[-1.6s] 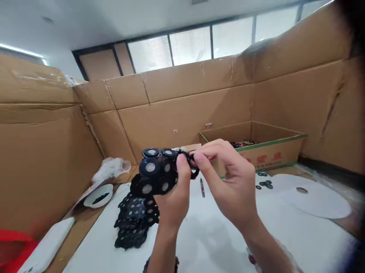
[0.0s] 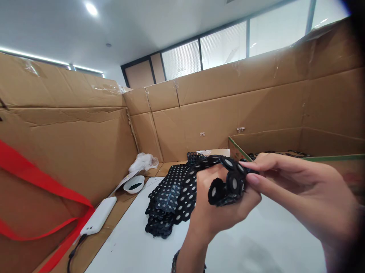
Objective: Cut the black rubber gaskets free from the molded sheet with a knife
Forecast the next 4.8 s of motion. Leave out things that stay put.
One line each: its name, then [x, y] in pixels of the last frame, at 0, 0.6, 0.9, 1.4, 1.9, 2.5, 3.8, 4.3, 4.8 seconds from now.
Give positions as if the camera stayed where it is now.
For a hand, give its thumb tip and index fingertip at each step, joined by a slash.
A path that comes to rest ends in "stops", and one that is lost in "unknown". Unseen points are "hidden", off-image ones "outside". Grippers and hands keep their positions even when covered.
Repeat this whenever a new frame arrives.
black molded rubber gasket sheet: [227, 180] [223, 176] [223, 175] [190, 172] [158, 169] [211, 173] [214, 155] [214, 158] [206, 161]
round black rubber gasket: [246, 171] [240, 163] [239, 161] [268, 150] outside hidden hidden hidden hidden
left hand: [256, 179]/[254, 193] [245, 171]/[248, 183] [245, 171]/[248, 183] unknown
right hand: [245, 179]/[246, 170] [242, 163]/[241, 174] [239, 163]/[238, 171] [282, 141]/[284, 152] [323, 133]/[318, 130] [225, 151]/[208, 170] [231, 158]/[236, 141] [231, 163]/[232, 146] [227, 172]/[233, 149]

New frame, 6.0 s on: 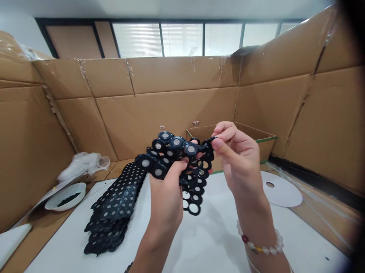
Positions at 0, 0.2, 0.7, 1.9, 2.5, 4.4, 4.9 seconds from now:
black molded rubber gasket sheet: [177, 158] [181, 159] [137, 154] [135, 157] [169, 156] [125, 160] [124, 160]
round black rubber gasket: [212, 140] [215, 138] [259, 121] hidden hidden hidden hidden
round black rubber gasket: hidden hidden hidden hidden [188, 147] [227, 143] [234, 131]
left hand: [188, 158]/[183, 157] [189, 160]/[185, 154] [150, 153]/[146, 150] [145, 152]/[144, 147] [175, 154]/[176, 155] [127, 159]/[122, 151] [126, 158]/[121, 151]
right hand: [211, 140]/[217, 148] [219, 134]/[226, 142] [251, 128]/[255, 115] [200, 144]/[199, 146] [190, 141]/[187, 145] [221, 136]/[229, 141] unknown

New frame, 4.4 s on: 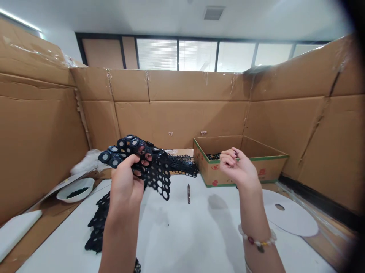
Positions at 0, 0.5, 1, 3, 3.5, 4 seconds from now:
black molded rubber gasket sheet: [140, 159] [138, 160] [130, 158] [172, 161] [171, 161] [164, 159]
round black rubber gasket: [236, 155] [243, 144] [251, 132] hidden hidden hidden
left hand: [141, 159]/[138, 151] [140, 158]/[137, 151] [134, 159]/[130, 150] unknown

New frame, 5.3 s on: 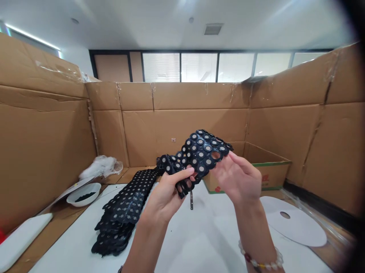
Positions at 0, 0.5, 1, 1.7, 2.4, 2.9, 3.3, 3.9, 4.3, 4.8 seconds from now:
black molded rubber gasket sheet: [195, 155] [202, 161] [186, 167] [168, 172] [171, 172] [174, 173] [174, 170] [180, 165] [184, 162] [177, 161]
round black rubber gasket: hidden hidden hidden [186, 161] [194, 163] [200, 165] [203, 160] [225, 156] [225, 156] [283, 149]
round black rubber gasket: hidden hidden hidden [174, 157] [180, 157] [187, 158] [192, 159] [205, 160] [205, 159] [192, 159]
left hand: [193, 170]/[188, 167] [210, 176]/[205, 174] unknown
right hand: [228, 151]/[220, 145] [230, 145]/[214, 147] [202, 153]/[195, 162] [217, 168]/[209, 180] [201, 173]/[198, 159] [202, 168]/[201, 162] [206, 164]/[201, 161] [224, 155]/[225, 156] [225, 155]/[226, 155] [273, 148]/[282, 154]

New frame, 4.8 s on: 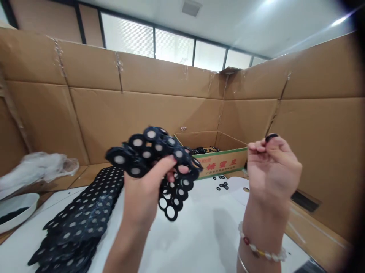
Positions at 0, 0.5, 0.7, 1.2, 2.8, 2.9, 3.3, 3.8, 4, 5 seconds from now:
black molded rubber gasket sheet: [159, 158] [145, 151] [148, 149] [166, 151] [144, 157] [144, 157] [148, 157] [150, 156] [150, 155] [162, 146]
round black rubber gasket: [179, 154] [176, 148] [181, 148] [188, 144] hidden hidden hidden hidden hidden hidden
left hand: [177, 153]/[177, 160] [168, 142]/[163, 149] [176, 145]/[169, 148] [182, 148]/[181, 152] [143, 147]/[143, 161] [145, 147]/[146, 160] [157, 144]/[154, 159] [162, 144]/[164, 152] [160, 143]/[164, 150] [161, 147]/[154, 150]
right hand: [262, 137]/[268, 143] [181, 155]/[176, 156] [190, 152]/[187, 154] [190, 141]/[192, 144] [174, 152]/[154, 180] [171, 153]/[150, 179] [173, 151]/[153, 175] [175, 147]/[156, 170] [174, 148]/[154, 172] [206, 137]/[184, 147]

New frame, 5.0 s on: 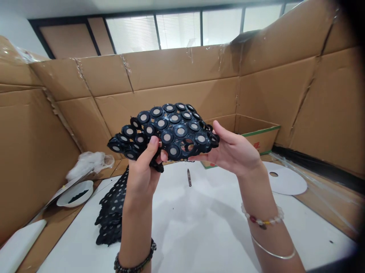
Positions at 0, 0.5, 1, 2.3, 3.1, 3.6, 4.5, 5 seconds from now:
black molded rubber gasket sheet: [164, 134] [159, 128] [157, 128] [163, 125] [161, 124] [154, 131] [152, 129] [147, 131]
left hand: [160, 134]/[157, 139] [150, 134]/[145, 140] [138, 134]/[132, 133] [150, 133]/[141, 135] [149, 134]/[138, 136] [148, 136]/[140, 142] [142, 136]/[134, 142] [134, 136]/[130, 143]
right hand: [209, 121]/[187, 133] [219, 123]/[200, 112] [220, 128]/[216, 104] [213, 129]/[210, 110] [213, 126]/[216, 114] [187, 141]/[187, 131] [205, 139]/[202, 128] [200, 135]/[199, 123]

